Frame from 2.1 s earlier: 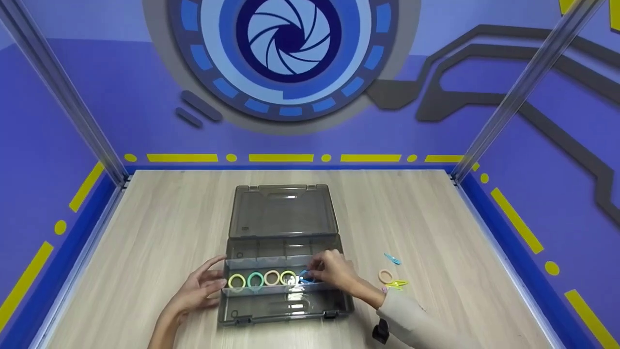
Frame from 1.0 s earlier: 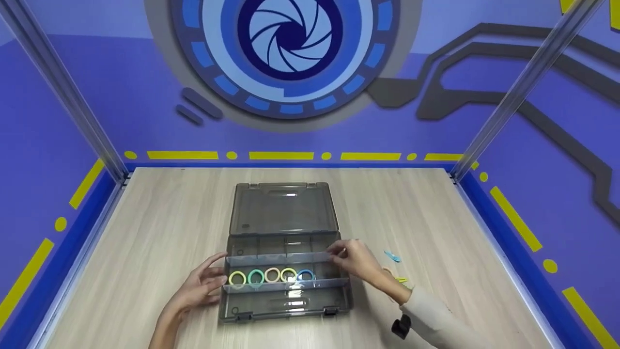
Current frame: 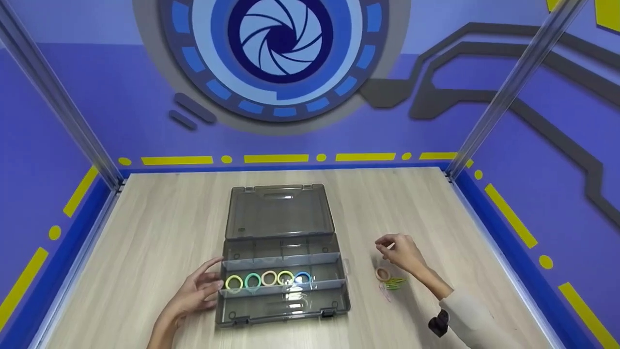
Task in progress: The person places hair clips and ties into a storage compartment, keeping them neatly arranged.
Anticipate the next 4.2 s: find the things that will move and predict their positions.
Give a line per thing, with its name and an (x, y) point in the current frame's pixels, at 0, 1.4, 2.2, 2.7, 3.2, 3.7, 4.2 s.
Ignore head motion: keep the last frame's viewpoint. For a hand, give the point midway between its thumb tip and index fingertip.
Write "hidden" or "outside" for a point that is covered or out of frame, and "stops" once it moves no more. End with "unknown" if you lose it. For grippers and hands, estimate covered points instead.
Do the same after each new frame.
peach hair tie: (383, 273) (381, 273) (373, 259) (355, 259) (332, 262) (320, 268) (318, 272)
right hand: (379, 249) (382, 271) (374, 257) (357, 257) (335, 261) (324, 266) (322, 268)

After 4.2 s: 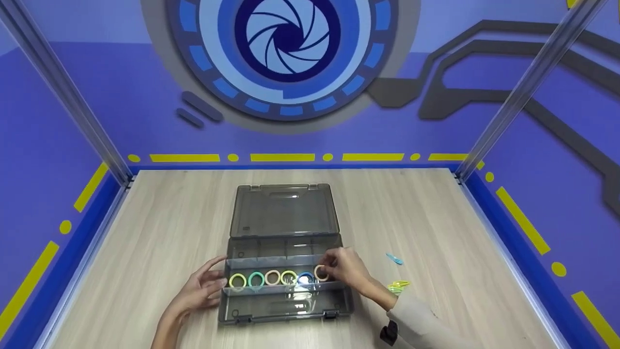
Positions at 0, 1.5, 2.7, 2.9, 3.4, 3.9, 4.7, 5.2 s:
light blue hair clip: (394, 259) (394, 259) (391, 260) (391, 261) (395, 264) (393, 266) (383, 257) (350, 234)
right hand: (325, 269) (385, 245) (390, 263) (392, 264) (395, 268) (395, 270) (387, 258) (354, 239)

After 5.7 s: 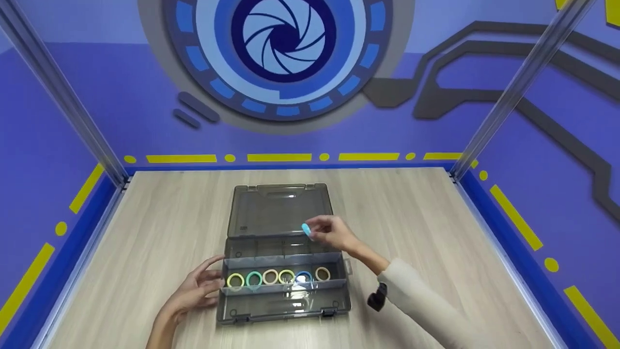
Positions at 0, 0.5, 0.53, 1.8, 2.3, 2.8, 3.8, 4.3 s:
light blue hair clip: (307, 231) (267, 234) (266, 234) (236, 255) stops
right hand: (312, 234) (273, 238) (272, 239) (244, 257) (245, 257) (246, 256) (331, 239) (375, 255)

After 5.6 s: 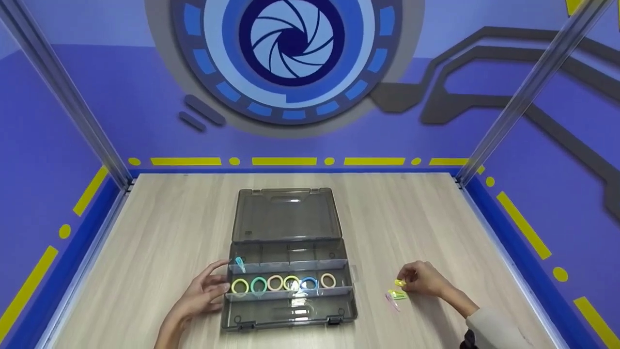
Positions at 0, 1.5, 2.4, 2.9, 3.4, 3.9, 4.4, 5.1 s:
yellow hair clip: (400, 283) (323, 246) (273, 242) (255, 251) (251, 257) stops
right hand: (403, 288) (329, 252) (278, 249) (262, 255) (258, 261) (259, 260) (257, 258) (299, 246)

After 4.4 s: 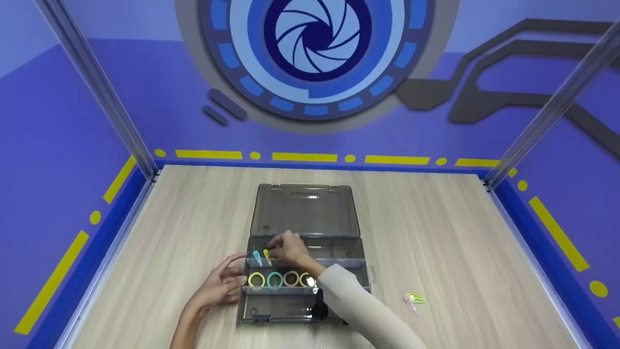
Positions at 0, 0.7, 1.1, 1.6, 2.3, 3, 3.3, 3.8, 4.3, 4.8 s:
light green hair clip: (418, 301) (418, 301) (418, 301) (418, 301) (416, 300) (415, 299) (414, 300) (412, 286) (410, 278) (384, 263)
right hand: (274, 253) (316, 243) (361, 250) (395, 274) (406, 296) (415, 300) (415, 304) (414, 291) (414, 282) (387, 269)

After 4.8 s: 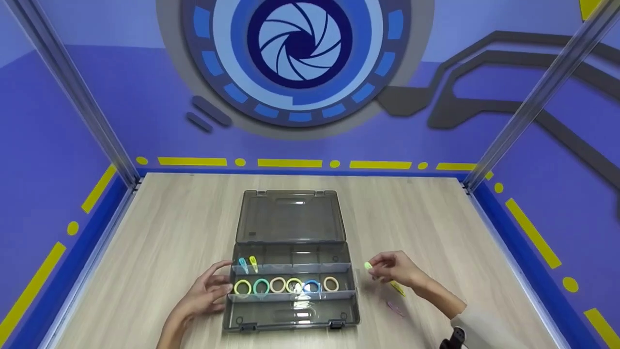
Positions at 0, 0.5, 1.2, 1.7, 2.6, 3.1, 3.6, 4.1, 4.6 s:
light green hair clip: (369, 267) (326, 262) (299, 244) (275, 252) (266, 261) stops
right hand: (372, 272) (331, 268) (302, 248) (280, 255) (274, 264) (277, 261) (277, 261) (285, 256) (338, 247)

